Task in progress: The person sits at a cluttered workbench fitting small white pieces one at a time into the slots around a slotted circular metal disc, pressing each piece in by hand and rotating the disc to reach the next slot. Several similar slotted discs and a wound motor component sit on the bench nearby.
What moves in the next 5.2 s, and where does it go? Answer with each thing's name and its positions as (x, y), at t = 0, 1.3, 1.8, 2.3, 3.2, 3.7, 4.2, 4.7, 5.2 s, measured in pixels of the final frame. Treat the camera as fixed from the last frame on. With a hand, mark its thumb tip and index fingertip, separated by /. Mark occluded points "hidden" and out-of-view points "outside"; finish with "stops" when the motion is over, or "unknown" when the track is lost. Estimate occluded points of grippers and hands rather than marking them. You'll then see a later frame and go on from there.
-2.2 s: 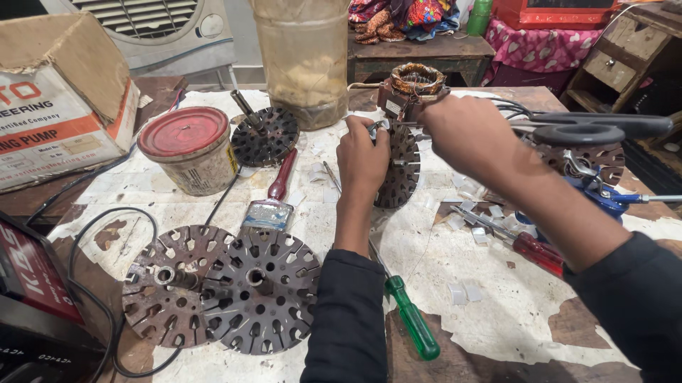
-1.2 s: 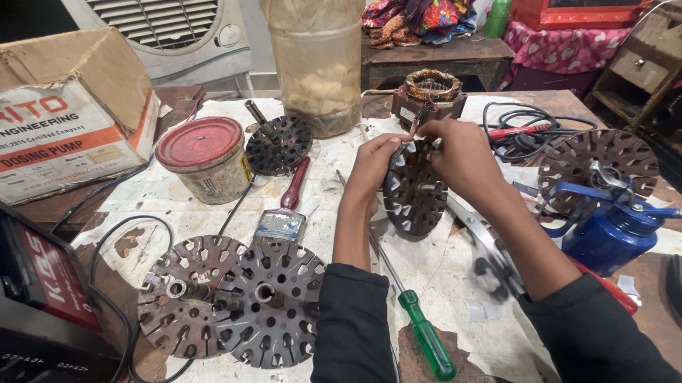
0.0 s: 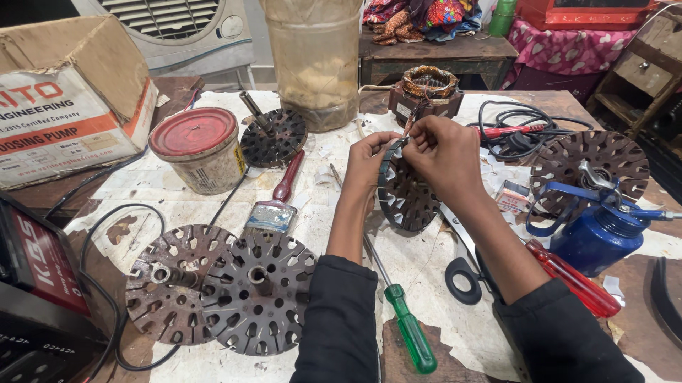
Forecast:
small white insulation piece: (406, 141) hidden hidden hidden (412, 137) stops
left hand: (400, 144)/(404, 139) (401, 145)/(398, 142) (391, 136)/(402, 141) (394, 136)/(399, 140) (405, 125)/(404, 141) (405, 121)/(400, 141) (410, 128)/(398, 143) stops

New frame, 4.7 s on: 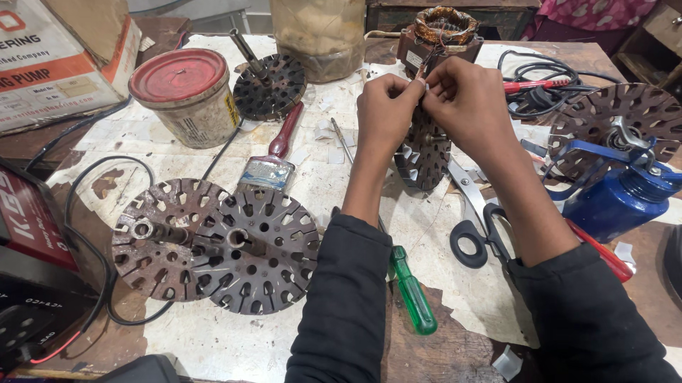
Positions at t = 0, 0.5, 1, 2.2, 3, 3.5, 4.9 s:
left hand: (419, 81)/(411, 94) (419, 81)/(416, 95) (421, 78)/(410, 92) (399, 74)/(408, 98) (406, 102)/(412, 99) (402, 96)/(410, 98) (408, 96)/(415, 97)

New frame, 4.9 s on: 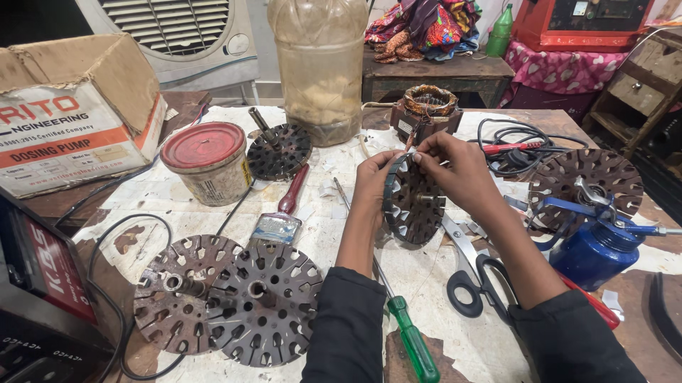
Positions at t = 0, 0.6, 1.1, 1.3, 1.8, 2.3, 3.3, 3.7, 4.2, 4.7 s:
left hand: (401, 154)/(408, 155) (406, 153)/(413, 151) (406, 154)/(409, 149) (406, 153)/(411, 150) (404, 149)/(409, 144) (404, 148)/(411, 144) (402, 141)/(406, 152) stops
right hand: (419, 158)/(423, 152) (422, 155)/(431, 152) (421, 154)/(431, 152) (416, 156)/(431, 154) (416, 151)/(432, 151) (415, 149)/(416, 139) (418, 147)/(426, 145) (419, 147)/(431, 148) (421, 145)/(434, 147) (420, 146)/(428, 145)

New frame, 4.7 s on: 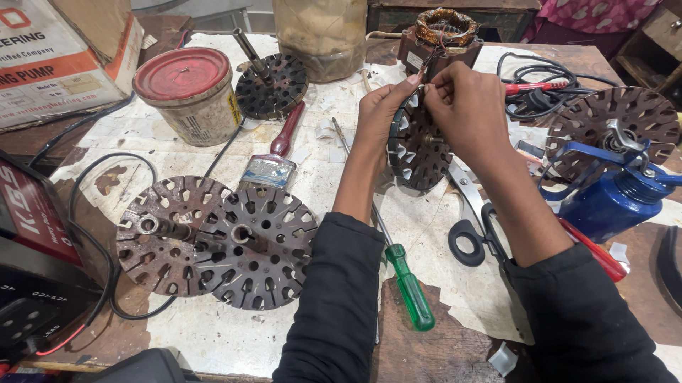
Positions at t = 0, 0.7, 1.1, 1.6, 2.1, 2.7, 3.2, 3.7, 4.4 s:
left hand: (412, 80)/(415, 96) (414, 78)/(417, 97) (414, 78)/(417, 95) (411, 81)/(415, 96) (429, 83)/(413, 103) (426, 80)/(418, 96) (432, 84)/(422, 95) (416, 88)/(419, 107) (415, 92)/(427, 98)
right hand: (430, 86)/(439, 85) (431, 88)/(442, 89) (429, 89)/(443, 89) (429, 89)/(439, 87) (433, 88)/(440, 83) (430, 91)/(444, 92) (438, 90)/(449, 96) (438, 93)/(444, 103) (433, 100)/(447, 96)

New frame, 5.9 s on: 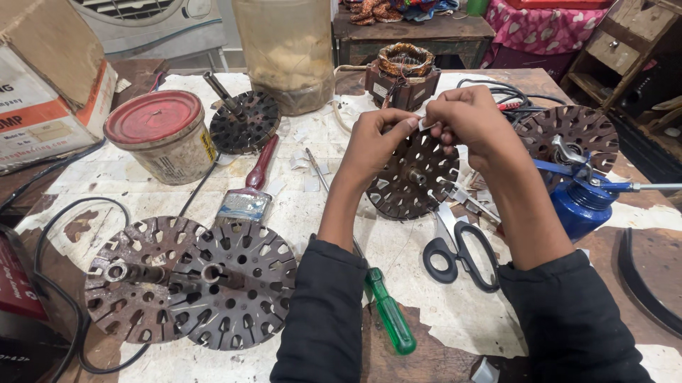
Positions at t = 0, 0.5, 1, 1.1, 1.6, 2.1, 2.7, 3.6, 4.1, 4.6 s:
slotted metal disc with white inserts: (412, 172) (406, 172) (389, 163) (392, 161) stops
small white insulation piece: (423, 120) (420, 113) (387, 133) (386, 133) (385, 129) hidden hidden hidden hidden (393, 130)
left hand: (414, 123)/(418, 123) (399, 124)/(398, 121) (369, 112)/(374, 126) (374, 111)/(380, 129) (374, 111)/(377, 141) (373, 111)/(381, 139) (369, 102)/(378, 138) (394, 126)/(384, 135) (395, 126)/(381, 121) (372, 108)/(374, 128)
right hand: (431, 114)/(432, 125) (426, 114)/(422, 108) (392, 134)/(394, 134) (391, 135)/(391, 136) (395, 132)/(395, 126) (393, 136)/(389, 127) (387, 131)/(395, 121) (401, 128)/(390, 105) (402, 129)/(390, 105) (395, 131)/(389, 103)

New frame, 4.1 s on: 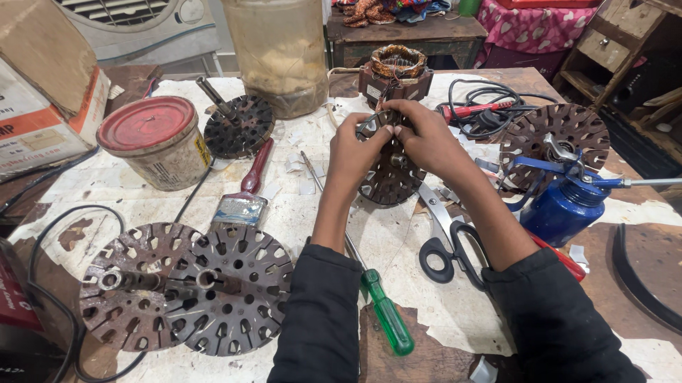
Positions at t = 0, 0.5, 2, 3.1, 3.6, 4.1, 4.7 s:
small white insulation piece: hidden hidden hidden (440, 191) (419, 106) (397, 108) (397, 108)
left hand: (390, 127)/(376, 122) (366, 109)/(369, 130) (358, 104)/(376, 125) (354, 106)/(358, 136) (395, 114)/(394, 109) (389, 104)/(390, 118) (396, 113)/(392, 114)
right hand: (397, 130)/(385, 106) (390, 131)/(384, 104) (434, 130)/(409, 96) (449, 192)/(455, 185) (427, 104)/(418, 94) (406, 113)/(403, 104) (404, 123)/(401, 94)

